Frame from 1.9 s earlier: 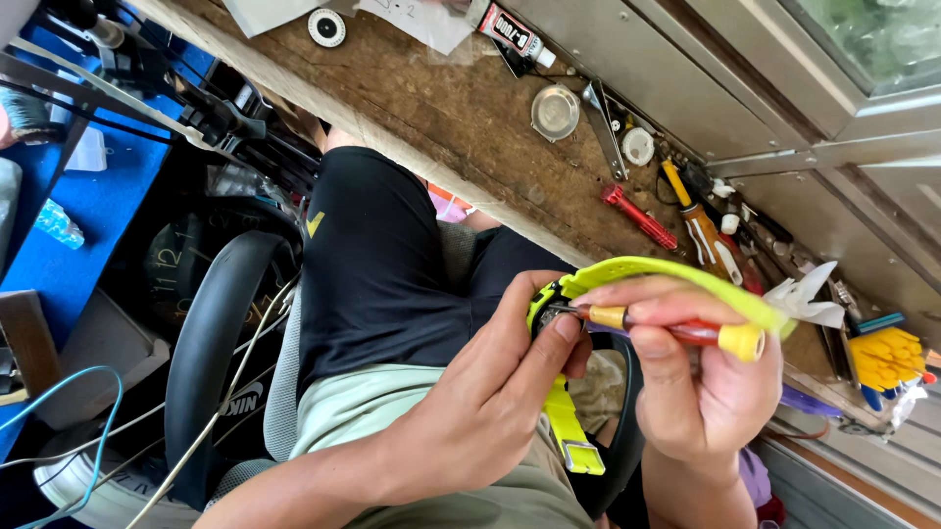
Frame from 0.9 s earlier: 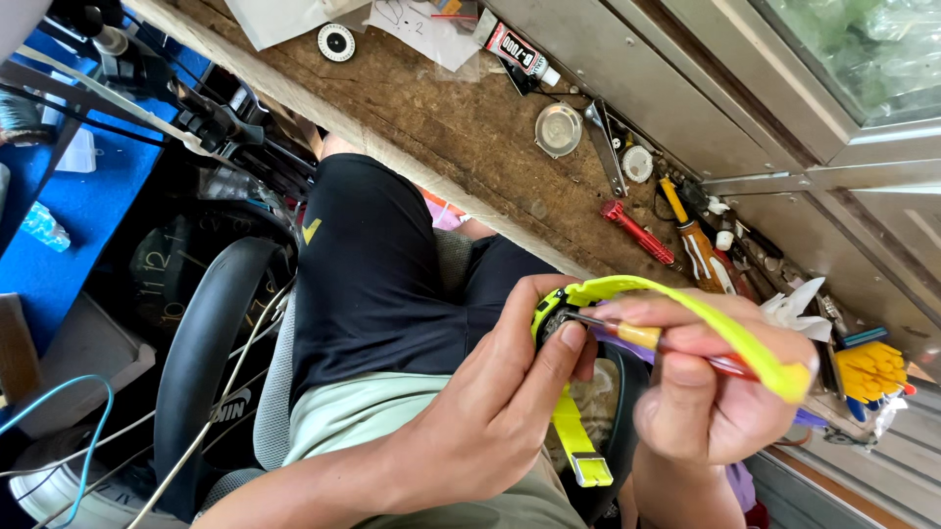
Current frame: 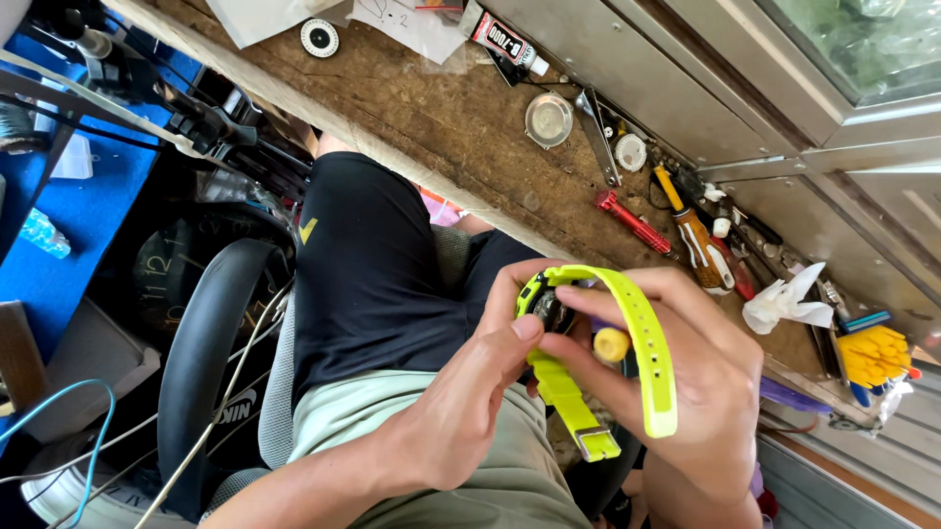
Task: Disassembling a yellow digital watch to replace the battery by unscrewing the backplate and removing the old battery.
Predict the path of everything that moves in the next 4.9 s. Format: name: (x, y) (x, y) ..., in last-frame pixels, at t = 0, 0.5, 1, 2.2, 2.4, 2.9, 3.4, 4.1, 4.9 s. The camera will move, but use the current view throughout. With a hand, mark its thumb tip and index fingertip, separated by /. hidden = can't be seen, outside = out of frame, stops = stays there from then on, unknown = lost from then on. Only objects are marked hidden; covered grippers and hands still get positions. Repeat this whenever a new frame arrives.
neon yellow digital watch: (544, 307) (547, 309) (547, 307) (560, 321) (565, 322) (563, 315) stops
red and yellow precision screwdriver: (619, 339) (615, 333) (610, 328) (634, 346) (632, 362) (663, 367) (696, 339) (673, 328) (666, 341)
left hand: (528, 312)/(578, 279) (531, 309)/(579, 283) (531, 319)/(576, 274) (540, 341)/(600, 287) (558, 352)/(600, 290) (569, 328)/(599, 269) (567, 329)/(584, 292) stops
right hand: (548, 331)/(569, 288) (553, 319)/(564, 296) (555, 327)/(561, 296) (594, 355)/(576, 306) (605, 371)/(583, 313) (634, 358)/(593, 304) (673, 343)/(633, 315) (637, 322)/(616, 308) (614, 330)/(619, 311)

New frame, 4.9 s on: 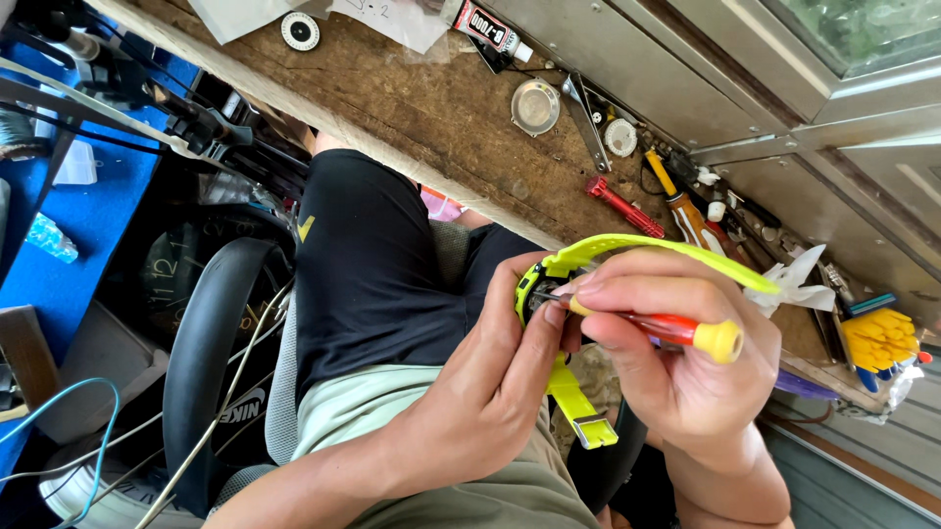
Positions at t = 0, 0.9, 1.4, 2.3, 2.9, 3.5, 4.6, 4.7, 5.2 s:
red and yellow precision screwdriver: (653, 322) (647, 282) (670, 324) (666, 329) (652, 350) (636, 344) (646, 362) (642, 363) (681, 355)
left hand: (558, 306)/(572, 274) (575, 319)/(589, 289) (560, 318)/(587, 277) (558, 323)/(583, 274) (564, 331)/(581, 276) (563, 327)/(577, 277) (559, 320)/(583, 271) stops
right hand: (600, 312)/(606, 293) (607, 277)/(597, 274) (627, 319)/(618, 295) (618, 312)/(610, 298) (606, 350)/(596, 323) (589, 332)/(576, 325) (596, 369)/(590, 330) (583, 365)/(582, 330) (626, 342)/(601, 320)

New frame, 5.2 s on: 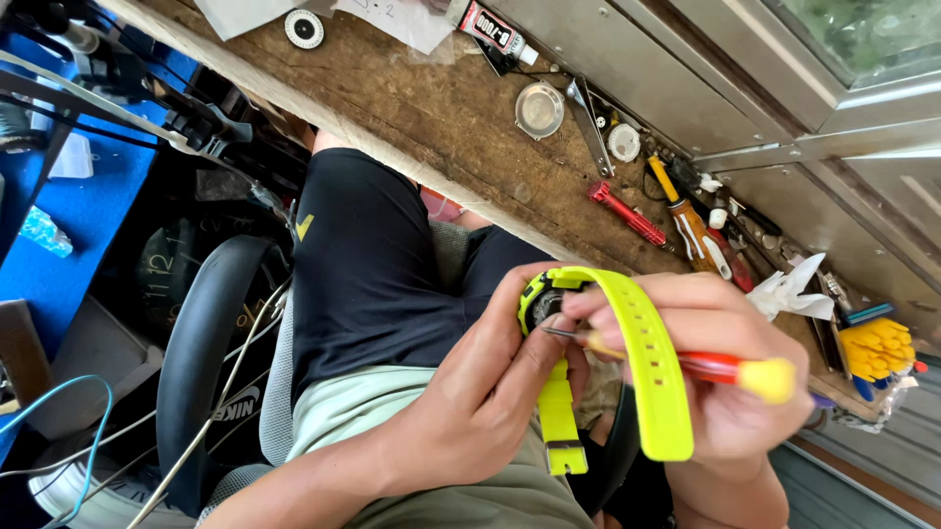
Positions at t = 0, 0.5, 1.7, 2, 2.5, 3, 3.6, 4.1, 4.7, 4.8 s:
neon yellow digital watch: (547, 307) (539, 297) (562, 220) (549, 163) (524, 165) (524, 164) (524, 165) (523, 164) (518, 167) (517, 168)
red and yellow precision screwdriver: (684, 363) (709, 330) (677, 228) (619, 217) (616, 260) (609, 129) (604, 111) (699, 160) (673, 168) (667, 167)
round metal watch backplate: (540, 110) (540, 110) (540, 110) (540, 110) (540, 110) (540, 110) (577, 128) (613, 145) (587, 154) (580, 153)
left hand: (561, 322)/(582, 281) (549, 309)/(586, 275) (443, 180)/(498, 160) (537, 207)/(540, 171) (557, 222)/(526, 103) (550, 227)/(513, 148) (547, 222)/(518, 170) (545, 218)/(516, 186) (546, 226)/(516, 181) (543, 229)/(511, 166)
right hand: (629, 349)/(603, 326) (673, 308)/(650, 309) (621, 231)/(610, 218) (551, 216)/(564, 203) (568, 282)/(551, 227) (571, 121)/(564, 78) (590, 108)/(581, 91) (664, 130)/(632, 97) (602, 164)/(644, 128) (598, 159)/(614, 77)

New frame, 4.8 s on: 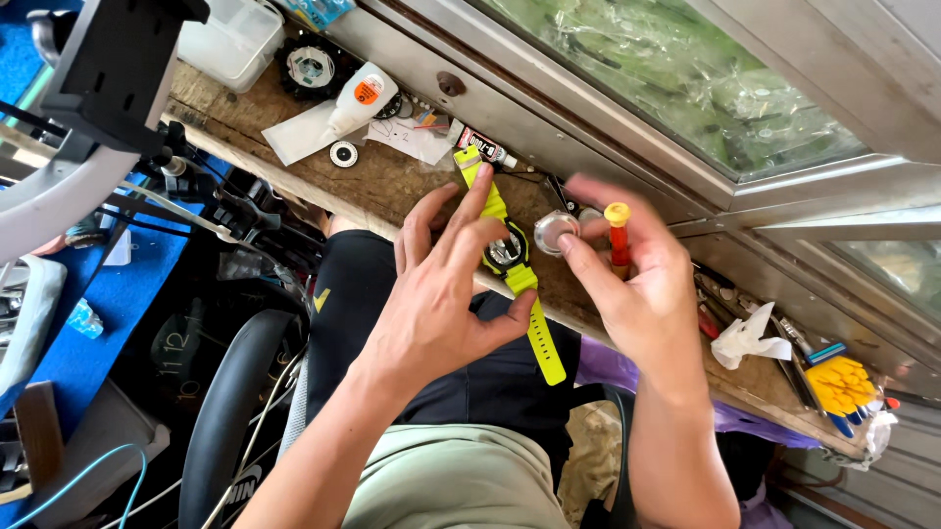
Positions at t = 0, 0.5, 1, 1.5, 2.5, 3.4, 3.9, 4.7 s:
red and yellow precision screwdriver: (619, 242) (585, 228) (577, 219) (575, 217) (565, 221) (552, 202) (560, 212) (682, 234)
round metal watch backplate: (556, 232) (511, 245) stops
left hand: (530, 294)/(501, 247) (529, 295)/(492, 219) (527, 291)/(492, 228) (525, 290)/(490, 232) (531, 293)/(494, 249) (530, 286)/(500, 245) (524, 283)/(504, 247) (522, 277)/(510, 245)
right hand: (567, 239)/(572, 181) (532, 243)/(534, 233) (526, 239)/(523, 235) (525, 236)/(521, 233) (514, 241)/(517, 227) (517, 236)/(530, 242) (515, 235)/(536, 235) (697, 224)/(627, 221)

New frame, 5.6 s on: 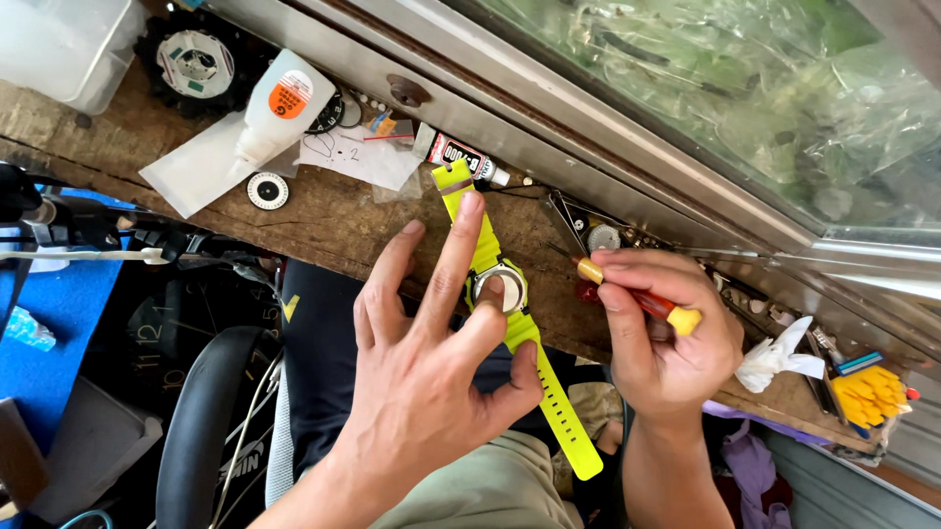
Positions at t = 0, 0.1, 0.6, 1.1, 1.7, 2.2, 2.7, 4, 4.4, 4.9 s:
red and yellow precision screwdriver: (638, 294) (638, 295) (646, 297) (650, 291) (644, 303) (611, 312) (607, 312) (608, 314) (611, 310) (594, 291)
right hand: (611, 277)/(618, 277) (609, 277)/(618, 277) (625, 279)/(627, 279) (629, 271)/(633, 272) (622, 294)/(629, 287) (584, 308)/(591, 298) (582, 309)/(586, 301) (588, 308)/(591, 303) (587, 299)/(588, 297) (545, 285)/(558, 279)

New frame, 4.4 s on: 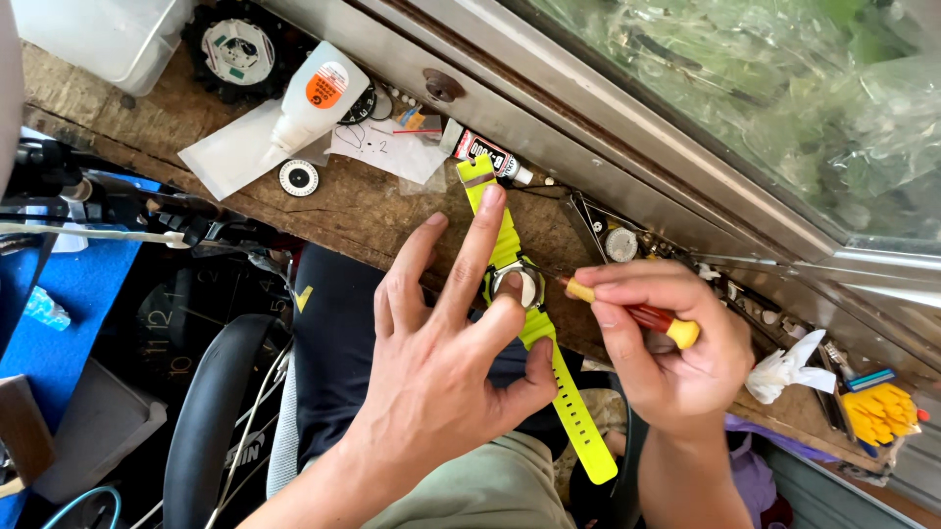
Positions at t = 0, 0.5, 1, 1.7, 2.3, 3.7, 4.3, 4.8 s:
red and yellow precision screwdriver: (629, 310) (617, 288) (602, 300) (608, 296) (611, 305) (588, 301) (625, 287) (671, 296)
left hand: (537, 338)/(513, 302) (534, 339)/(509, 310) (532, 342)/(506, 317) (539, 338)/(508, 308) (539, 339)/(505, 313) (535, 333)/(507, 308) (533, 330)/(508, 307) (534, 316)/(503, 299)
right hand: (606, 298)/(606, 297) (568, 281)/(580, 276) (567, 308)/(555, 269) (572, 316)/(578, 291) (584, 322)/(574, 303) (561, 309)/(571, 281) (589, 297)/(583, 258) (632, 288)/(679, 270)

